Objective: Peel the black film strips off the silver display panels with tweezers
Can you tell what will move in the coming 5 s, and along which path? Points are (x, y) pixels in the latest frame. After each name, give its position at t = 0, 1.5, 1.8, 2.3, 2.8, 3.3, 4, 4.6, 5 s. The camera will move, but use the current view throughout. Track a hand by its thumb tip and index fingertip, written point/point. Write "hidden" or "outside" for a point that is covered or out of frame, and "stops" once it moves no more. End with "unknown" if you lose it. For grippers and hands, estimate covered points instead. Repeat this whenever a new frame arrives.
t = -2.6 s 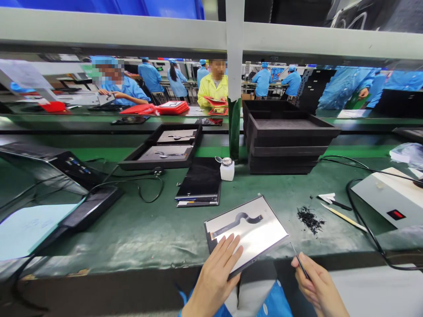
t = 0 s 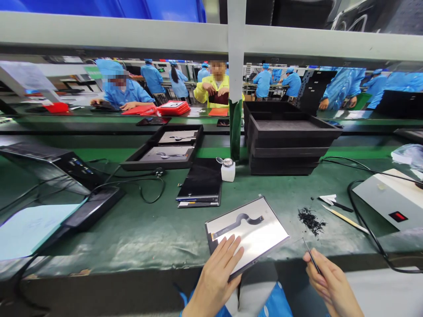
metal tweezers: (311, 256) (253, 275) (252, 277) (251, 275) (253, 275) (254, 278) (260, 276) (267, 274) (273, 273)
left hand: (234, 264)/(246, 248) (237, 256)/(244, 264) (246, 264)/(247, 271) (236, 264)/(241, 273) (239, 267)/(240, 241) (227, 273)/(233, 247) (224, 273)/(233, 246) stops
right hand: (313, 247)/(306, 264) (256, 274)/(252, 287) (253, 278)/(251, 288) (253, 277)/(249, 286) (254, 275)/(248, 287) (257, 272)/(250, 288) (261, 270)/(255, 287) (267, 265)/(259, 282) (272, 262)/(264, 277)

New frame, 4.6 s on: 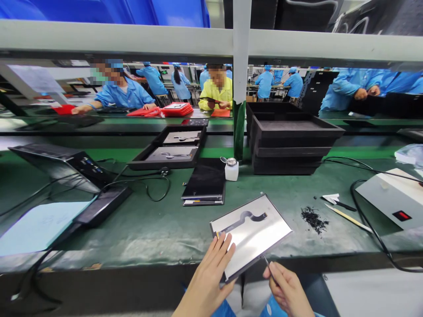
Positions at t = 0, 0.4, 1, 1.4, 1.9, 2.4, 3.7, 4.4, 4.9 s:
metal tweezers: (271, 270) (277, 269) (283, 263) (288, 260) (293, 254) (299, 251) (313, 245) (313, 246) (275, 260)
left hand: (227, 270)/(237, 243) (227, 270)/(237, 244) (227, 270)/(237, 243) (225, 271)/(237, 245) (226, 270)/(237, 244) (225, 269)/(236, 243) (225, 270)/(237, 244) (228, 276)/(237, 245) (233, 260)/(236, 272)
right hand: (271, 261)/(263, 278) (276, 258)/(268, 273) (283, 253)/(274, 267) (288, 250)/(278, 262) (294, 247)/(287, 260) (298, 244)/(293, 257) (311, 237)/(307, 248) (312, 239)/(307, 251) (264, 253)/(261, 261)

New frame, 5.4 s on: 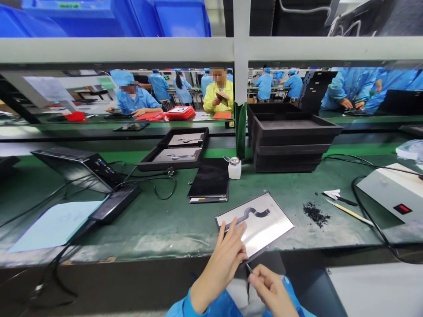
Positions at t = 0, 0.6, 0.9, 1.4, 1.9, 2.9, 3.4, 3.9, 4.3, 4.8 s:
metal tweezers: (252, 272) (250, 273) (251, 275) (250, 275) (253, 274) (264, 272) (268, 270) (269, 268) (271, 268) (274, 266)
left hand: (239, 249)/(242, 258) (243, 249)/(246, 257) (235, 259)/(236, 266) (232, 265)/(239, 246) (230, 265)/(238, 245) (227, 266)/(238, 247) unknown
right hand: (251, 272)/(251, 286) (250, 272)/(249, 283) (253, 268)/(247, 284) (252, 268)/(245, 286) (255, 266)/(250, 285) (263, 262)/(257, 280) (266, 261)/(261, 279) (268, 258)/(263, 277) (270, 257)/(265, 275) (272, 256)/(267, 274)

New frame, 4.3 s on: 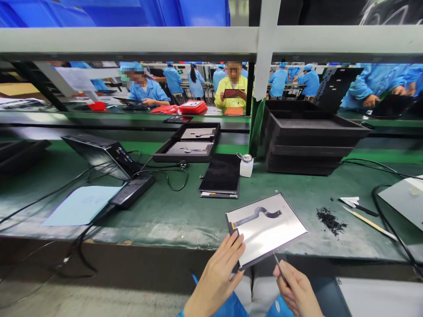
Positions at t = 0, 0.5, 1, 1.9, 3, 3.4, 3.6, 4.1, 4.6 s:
metal tweezers: (281, 270) (284, 268) (288, 267) (295, 264) (293, 268) (263, 258) (263, 258) (253, 278) (250, 276)
left hand: (235, 262)/(248, 245) (235, 262)/(248, 245) (234, 262)/(248, 245) (234, 262)/(248, 245) (243, 267)/(248, 246) (241, 263)/(244, 271) (246, 264)/(247, 263) (242, 260)/(243, 269) (231, 262)/(237, 273)
right hand: (281, 260)/(273, 276) (284, 258)/(276, 275) (288, 256)/(279, 271) (296, 254)/(288, 269) (293, 259)/(284, 275) (265, 261)/(265, 269) (264, 261)/(264, 270) (254, 275)/(249, 283) (253, 275)/(247, 286)

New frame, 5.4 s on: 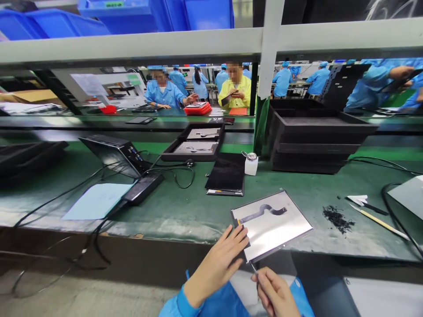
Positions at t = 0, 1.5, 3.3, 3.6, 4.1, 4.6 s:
metal tweezers: (256, 273) (303, 257) (283, 283) (294, 290) (294, 293) (295, 296)
left hand: (237, 254)/(251, 239) (297, 244)/(295, 255) (260, 263)/(270, 251) (273, 267)/(282, 254) stops
right hand: (259, 271)/(254, 284) (308, 257)/(297, 261) (283, 285)/(276, 285) (293, 291)/(287, 291) (293, 293)/(285, 290) (290, 290)/(286, 300)

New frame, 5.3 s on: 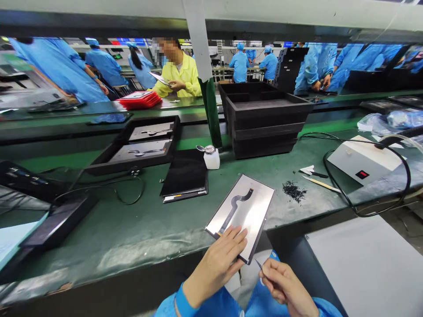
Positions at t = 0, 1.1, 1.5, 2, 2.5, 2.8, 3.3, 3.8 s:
right hand: (260, 264)/(261, 279) (260, 272)/(260, 282) (257, 266)/(264, 281) (256, 269)/(259, 283) (257, 270)/(259, 284) (257, 270)/(259, 283) (261, 265)/(265, 279) (260, 274)/(259, 279)

